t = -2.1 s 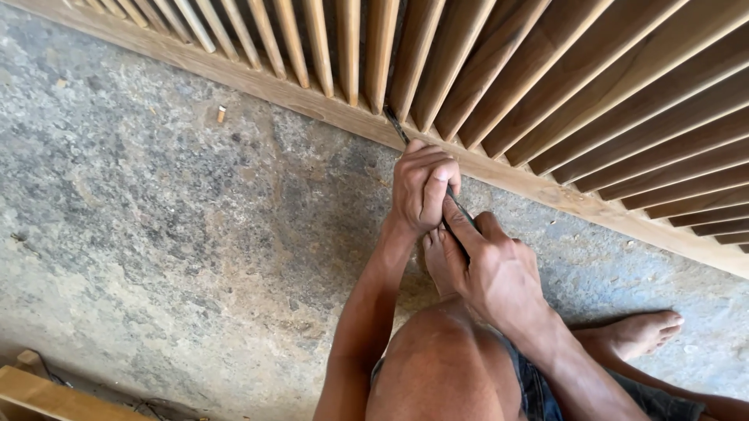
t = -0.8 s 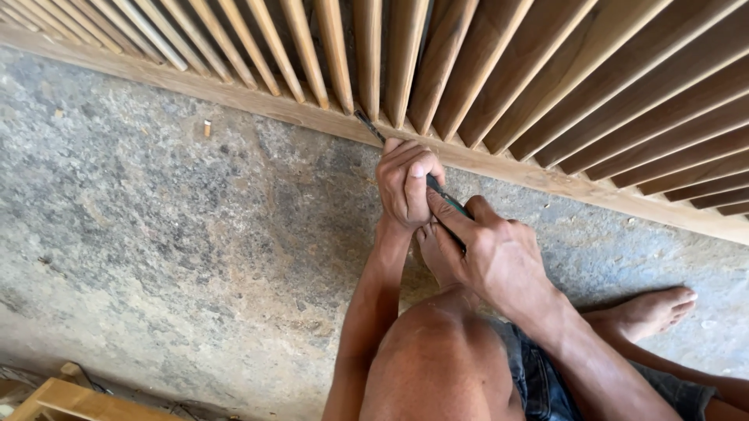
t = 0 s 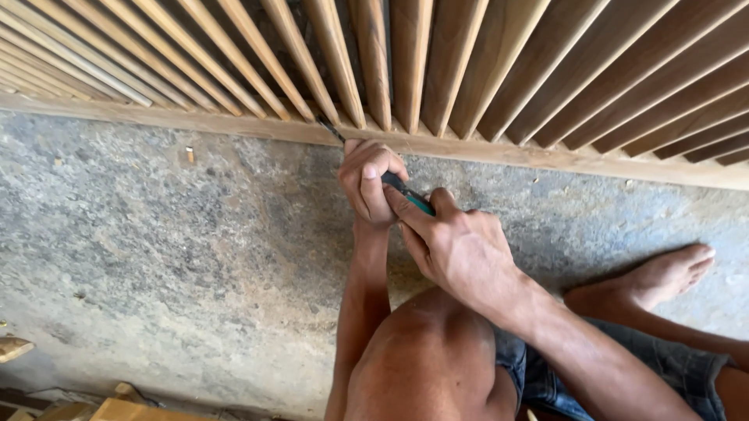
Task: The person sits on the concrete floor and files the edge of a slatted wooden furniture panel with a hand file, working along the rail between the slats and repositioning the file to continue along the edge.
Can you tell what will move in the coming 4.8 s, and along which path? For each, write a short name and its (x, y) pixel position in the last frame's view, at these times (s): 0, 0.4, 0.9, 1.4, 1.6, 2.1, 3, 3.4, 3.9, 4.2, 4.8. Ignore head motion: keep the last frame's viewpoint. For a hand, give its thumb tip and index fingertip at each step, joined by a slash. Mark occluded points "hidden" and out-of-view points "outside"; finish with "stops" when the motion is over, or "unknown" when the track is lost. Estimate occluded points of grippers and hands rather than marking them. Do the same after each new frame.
hand file with black and teal handle: (392, 180) (394, 184) (393, 176) (378, 164) (401, 183) (406, 182) (406, 176) (410, 179) (403, 188) (422, 184) (420, 189)
left hand: (370, 168)/(403, 183) (376, 167)/(403, 184) (374, 163)/(403, 180) (359, 149)/(392, 167) (379, 173)/(406, 185) (400, 186)/(413, 186) (387, 174)/(416, 179) (394, 166)/(413, 182) (319, 115)/(307, 127) (312, 124)/(312, 131) (357, 155)/(359, 153)
right hand: (406, 221)/(391, 196) (404, 222)/(390, 198) (405, 219)/(391, 195) (389, 208)/(375, 177) (411, 229)/(395, 198) (425, 225)/(412, 208) (422, 217)/(408, 200) (422, 218)/(409, 202) (432, 230)/(420, 199) (448, 238)/(442, 194) (446, 247)/(433, 200)

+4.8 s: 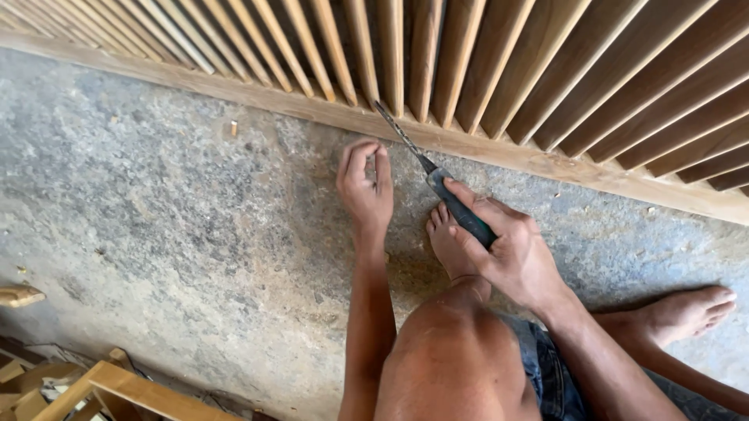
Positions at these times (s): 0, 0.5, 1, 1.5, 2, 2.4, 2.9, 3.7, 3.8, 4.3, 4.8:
hand file with black and teal handle: (435, 177) (412, 204) (399, 186) (392, 179) (384, 176) (383, 170) (390, 176) (394, 170) (393, 166) (394, 164) (390, 170)
left hand: (378, 147)/(381, 146) (407, 164)/(418, 164) (384, 162)/(402, 182) (380, 161)/(396, 182) (369, 164)/(389, 175) (367, 160)/(390, 173) (376, 166)/(395, 177) (381, 163)/(397, 173) (378, 158)/(398, 171) (371, 158)/(400, 171) (366, 154)/(399, 165)
right hand: (454, 234)/(447, 188) (414, 221)/(407, 186) (401, 221)/(396, 182) (398, 215)/(388, 179) (381, 214)/(377, 182) (382, 210)/(379, 183) (388, 218)/(385, 191) (398, 210)/(390, 184) (397, 208)/(391, 181) (395, 206)/(388, 184) (393, 205)/(384, 181)

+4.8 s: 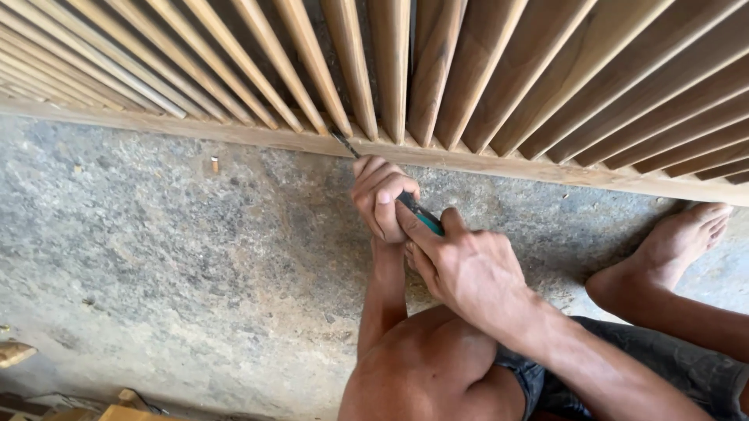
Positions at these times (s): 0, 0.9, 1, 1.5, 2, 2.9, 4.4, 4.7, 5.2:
hand file with black and teal handle: (407, 200) (405, 203) (405, 201) (403, 198) (399, 196) (400, 252) (365, 214) (365, 209) (367, 204)
left hand: (383, 189)/(414, 191) (380, 195)/(412, 205) (380, 195)/(411, 206) (378, 189)/(409, 201) (379, 188)/(403, 199) (378, 211)/(397, 222) (351, 204)/(378, 218) (352, 202)/(373, 215) (357, 197)/(379, 210)
right hand: (415, 238)/(399, 210) (426, 246)/(409, 208) (426, 246)/(410, 208) (429, 240)/(411, 208) (419, 237)/(401, 203) (399, 264)/(397, 231) (371, 262)/(367, 216) (374, 258)/(372, 211) (380, 251)/(373, 206)

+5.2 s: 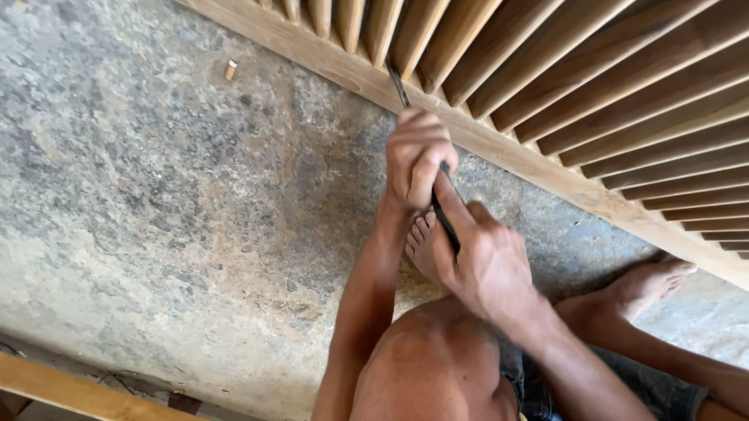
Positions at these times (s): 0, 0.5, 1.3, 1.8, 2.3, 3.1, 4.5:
hand file with black and teal handle: (444, 168) (459, 172) (456, 167) (461, 158) (457, 166) (461, 151) (464, 165)
left hand: (444, 157)/(449, 179) (454, 158)/(465, 180) (454, 153)/(460, 175) (461, 152)/(463, 170) (457, 143)/(457, 171) (463, 132)/(461, 161) (462, 153)/(464, 177)
right hand: (442, 226)/(446, 173) (470, 229)/(460, 183) (466, 223)/(460, 181) (456, 221)/(460, 171) (458, 216)/(453, 165) (457, 209)/(453, 156) (459, 226)/(458, 175)

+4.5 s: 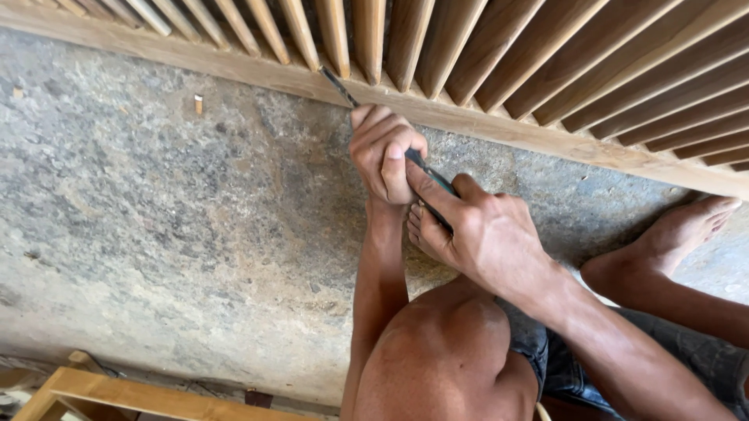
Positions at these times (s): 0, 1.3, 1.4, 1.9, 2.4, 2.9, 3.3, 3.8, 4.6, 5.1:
hand file with black and teal handle: (413, 157) (390, 179) (409, 215) (381, 174) (364, 165) (365, 164) (374, 173) (376, 158) (373, 161) (369, 150)
left hand: (400, 148)/(421, 167) (383, 134)/(397, 159) (393, 163)/(409, 182) (367, 159)/(389, 182) (354, 155)/(381, 177) (355, 147)/(381, 170) (362, 161)/(385, 183) (357, 144)/(387, 163) (354, 144)/(382, 166) (355, 134)/(380, 156)
right hand: (424, 216)/(412, 167) (406, 204)/(394, 155) (419, 238)/(405, 186) (396, 237)/(393, 177) (382, 223)/(367, 172) (378, 215)/(366, 166) (391, 231)/(380, 177) (399, 206)/(375, 163) (395, 212)/(375, 161) (391, 203)/(371, 154)

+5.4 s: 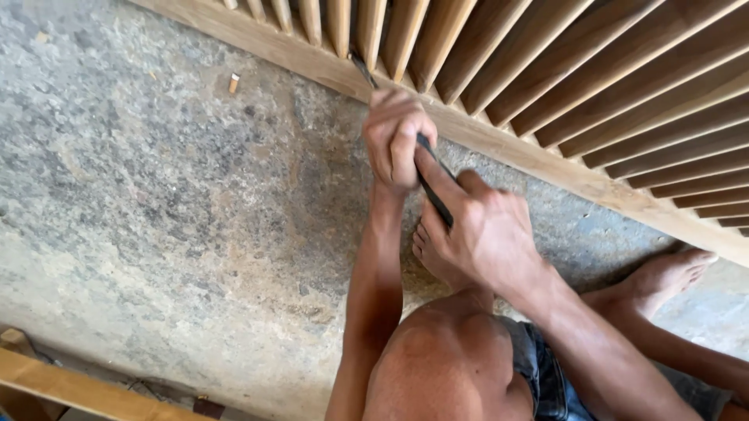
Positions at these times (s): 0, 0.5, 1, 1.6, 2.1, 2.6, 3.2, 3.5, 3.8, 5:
hand file with black and teal handle: (423, 141) (428, 153) (423, 147) (429, 147) (433, 151) (438, 147) (432, 149) (431, 156) (425, 138) (744, 288)
left hand: (418, 127)/(429, 155) (416, 138)/(435, 160) (418, 129)/(428, 155) (420, 130)/(435, 156) (422, 132)/(436, 159) (435, 132)/(442, 159) (426, 128)/(439, 155) (427, 137)/(436, 163) (423, 128)/(430, 154) (234, 153)/(230, 151)
right hand: (433, 200)/(421, 150) (438, 208)/(427, 161) (433, 199)/(420, 150) (440, 202)/(426, 155) (443, 209)/(432, 157) (448, 207)/(436, 157) (440, 207)/(427, 156) (435, 208)/(424, 158) (432, 199)/(422, 147) (705, 365)/(742, 284)

